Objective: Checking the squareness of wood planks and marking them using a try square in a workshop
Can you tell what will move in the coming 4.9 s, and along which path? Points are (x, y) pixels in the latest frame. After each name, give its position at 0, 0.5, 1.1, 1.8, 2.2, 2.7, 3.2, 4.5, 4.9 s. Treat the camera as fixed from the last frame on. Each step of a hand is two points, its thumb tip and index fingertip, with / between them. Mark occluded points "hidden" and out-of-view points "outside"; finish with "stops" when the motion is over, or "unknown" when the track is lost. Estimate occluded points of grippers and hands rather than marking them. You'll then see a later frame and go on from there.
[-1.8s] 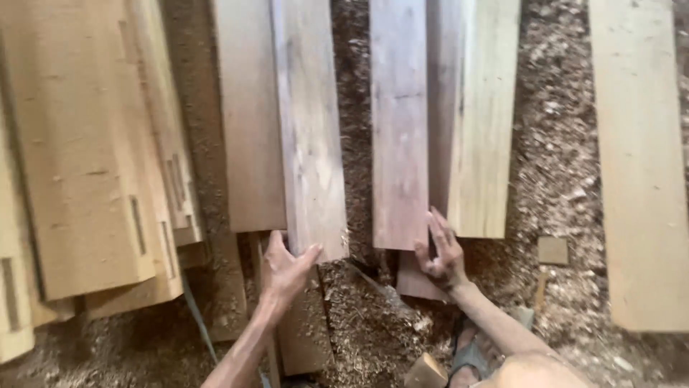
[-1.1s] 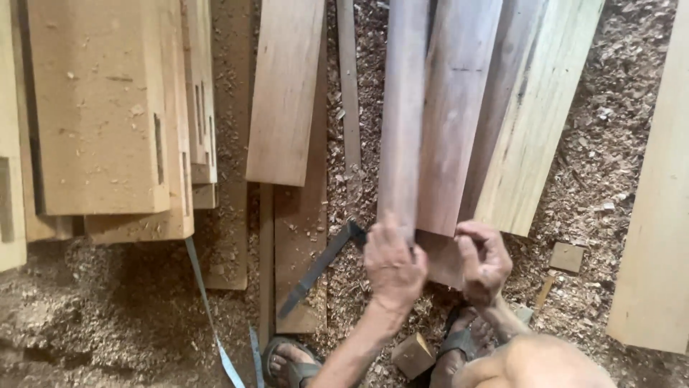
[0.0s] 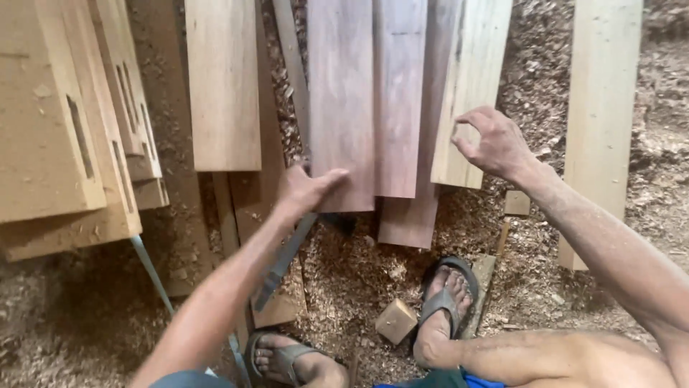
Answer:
dark reddish-brown wood plank: (341, 102) (289, 110) stops
pale pink wood plank with pencil mark: (401, 97) (394, 107) (396, 100) (397, 100) (395, 110) (420, 94) (425, 85) (400, 132) (400, 132)
left hand: (354, 178)/(323, 175) (382, 177)/(352, 164) (388, 171)/(363, 162) (390, 179)/(369, 166) (394, 176)/(380, 168) (420, 188)/(394, 159) (441, 186)/(407, 161) (360, 177)/(369, 175) (365, 178)/(367, 171)
right hand: (456, 141)/(458, 123) (432, 142)/(470, 86) (469, 30)/(487, 19) (434, 156)/(476, 97) (450, 193)/(471, 154) (463, 193)/(478, 163) (465, 192)/(478, 164) (461, 208)/(478, 164) (462, 198)/(478, 163)

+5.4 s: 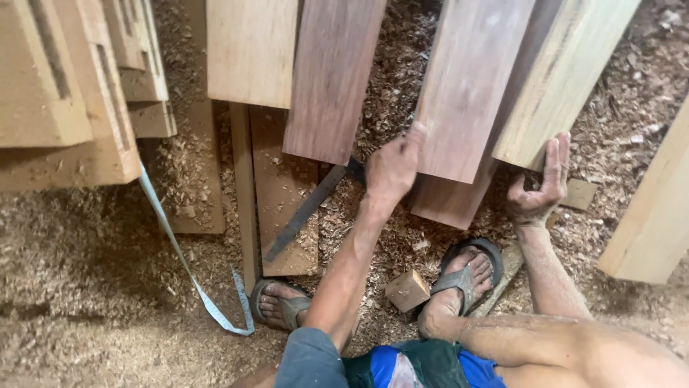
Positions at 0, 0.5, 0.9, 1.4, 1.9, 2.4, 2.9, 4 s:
dark reddish-brown wood plank: (333, 79) (338, 48) (400, 50) (426, 65) (438, 84) (390, 98) (400, 82) (402, 78)
pale pink wood plank with pencil mark: (472, 86) (489, 72) stops
left hand: (418, 130)/(411, 168) (339, 128)/(279, 104) (389, 148)/(347, 126) (414, 166)/(382, 142) (437, 167)/(409, 149) (347, 142)/(349, 139) (345, 138)/(356, 140) (351, 146)/(356, 146)
right hand: (530, 177)/(558, 142) (510, 170)/(532, 150) (462, 169)/(475, 151) (461, 169)/(465, 152) (467, 166)/(469, 154) (461, 169)/(464, 157) stops

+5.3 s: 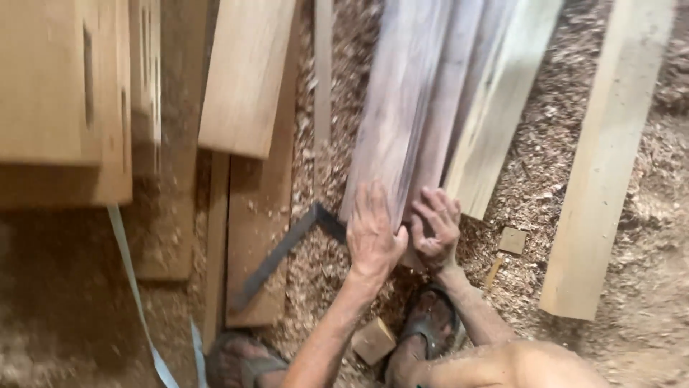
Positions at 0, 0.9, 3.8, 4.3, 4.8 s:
dark reddish-brown wood plank: (392, 110) (380, 85) hidden hidden (383, 179)
left hand: (401, 228)/(380, 184) (359, 237)/(340, 181) unknown
right hand: (411, 214)/(411, 203) (412, 218)/(414, 209) (353, 74)/(360, 61) (408, 72)/(416, 64) (428, 68)/(421, 71)

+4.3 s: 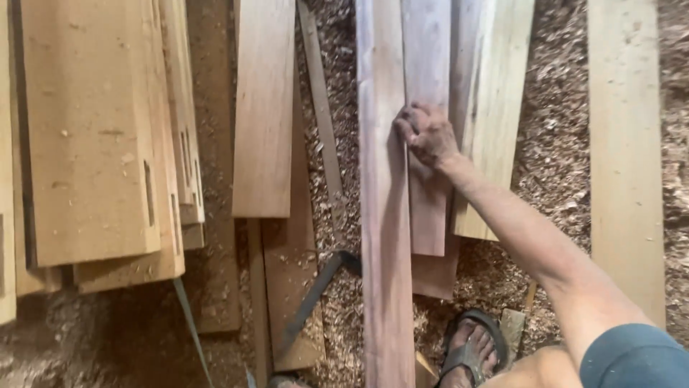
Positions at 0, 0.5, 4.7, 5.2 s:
dark reddish-brown wood plank: hidden (395, 216) (361, 217) (363, 244)
right hand: (396, 121)/(403, 112) (407, 118)/(407, 118) (381, 165)/(376, 155) unknown

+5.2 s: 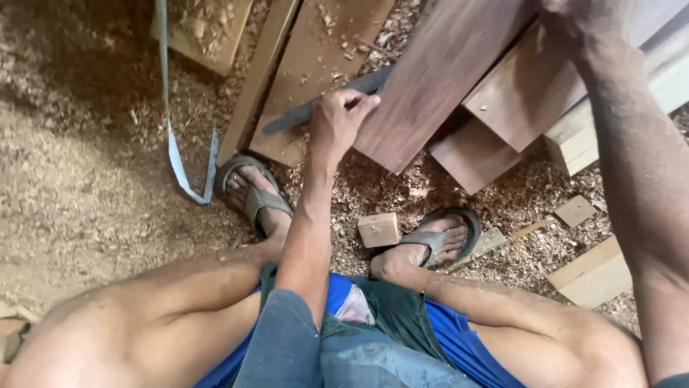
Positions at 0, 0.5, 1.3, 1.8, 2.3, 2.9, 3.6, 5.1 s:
dark reddish-brown wood plank: (441, 75) (452, 66) outside stops
metal try square with black handle: (304, 113) (304, 113) (308, 116) (355, 70) (465, 24) (431, 63) (379, 41) (396, 59)
left hand: (372, 99)/(366, 100) (346, 137)/(361, 127) (380, 77)/(389, 71) (322, 101)/(323, 91) (409, 57)/(403, 28) (391, 56)/(388, 19) (326, 32)/(319, 10) (336, 46)/(333, 22)

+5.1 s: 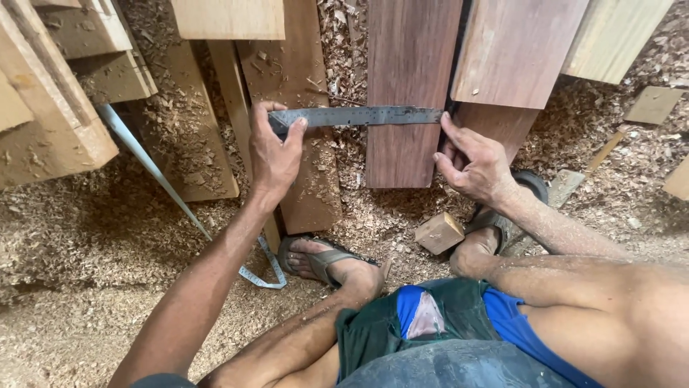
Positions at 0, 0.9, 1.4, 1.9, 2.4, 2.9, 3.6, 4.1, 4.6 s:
dark reddish-brown wood plank: (409, 86) (409, 86) outside outside outside outside outside outside outside
metal try square with black handle: (344, 116) (339, 124) (354, 228) (401, 211) (396, 226) (429, 240) (424, 246) (429, 254) (430, 259)
left hand: (296, 123)/(282, 108) (268, 95)/(272, 111) (360, 197)/(352, 165) (367, 172)/(364, 159) (379, 196)/(370, 180) (427, 208)/(417, 205) (422, 212)/(417, 207) (424, 215)/(419, 215) (426, 216)/(419, 215)
right hand: (440, 153)/(441, 119) (447, 202)/(440, 193) (424, 180)/(412, 195) (422, 181)/(413, 196) (426, 185)/(432, 207) (421, 184)/(415, 198) (424, 182)/(408, 200) (424, 184)/(408, 197) (440, 177)/(412, 177)

